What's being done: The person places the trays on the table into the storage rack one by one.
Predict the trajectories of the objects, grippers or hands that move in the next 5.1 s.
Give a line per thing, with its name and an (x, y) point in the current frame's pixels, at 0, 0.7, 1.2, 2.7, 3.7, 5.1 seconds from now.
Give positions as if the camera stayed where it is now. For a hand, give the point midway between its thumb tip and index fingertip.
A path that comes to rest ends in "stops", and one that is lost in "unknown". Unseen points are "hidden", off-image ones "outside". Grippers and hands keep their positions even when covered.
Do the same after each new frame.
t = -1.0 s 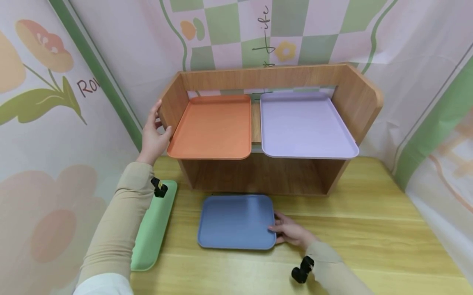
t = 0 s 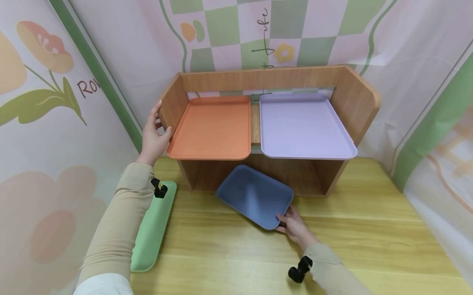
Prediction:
small blue tray: (255, 197) (252, 192) (244, 192) (229, 190) (217, 184) (216, 179)
right hand: (291, 209) (282, 208) (268, 211) (264, 206) (254, 204) (269, 203)

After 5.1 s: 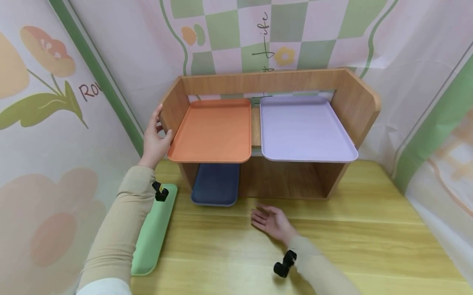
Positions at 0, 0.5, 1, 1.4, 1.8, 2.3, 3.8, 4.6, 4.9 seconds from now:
left hand: (176, 117) (177, 117) (177, 117) (177, 117) (177, 117) (177, 117) (139, 224) (146, 231) (150, 228)
right hand: (270, 206) (307, 205) (362, 184) (396, 131) (377, 106) stops

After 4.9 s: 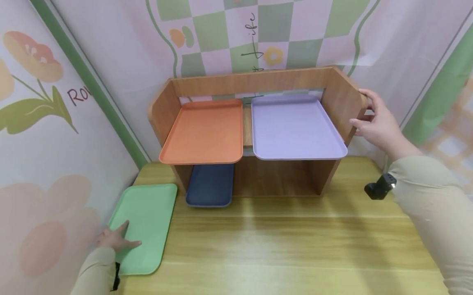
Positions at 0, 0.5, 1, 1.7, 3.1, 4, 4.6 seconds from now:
green tray: (143, 227) (148, 223) (149, 222) (149, 222) (159, 217) (151, 219) (179, 218)
left hand: (144, 231) (154, 226) (148, 227) (138, 224) (137, 210) (121, 213) (148, 210)

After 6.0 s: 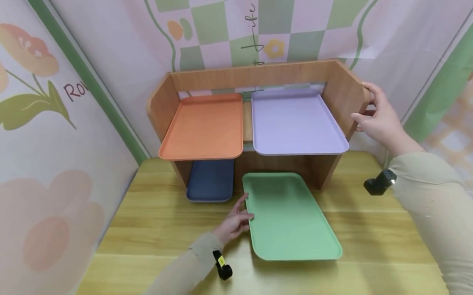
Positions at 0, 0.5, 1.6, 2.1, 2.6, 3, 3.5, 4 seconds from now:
green tray: (287, 215) (285, 207) (285, 196) (285, 195) (286, 195) (285, 195) (284, 185) hidden
left hand: (260, 204) (259, 200) (263, 190) (263, 200) (263, 211) (263, 211) (263, 203) unknown

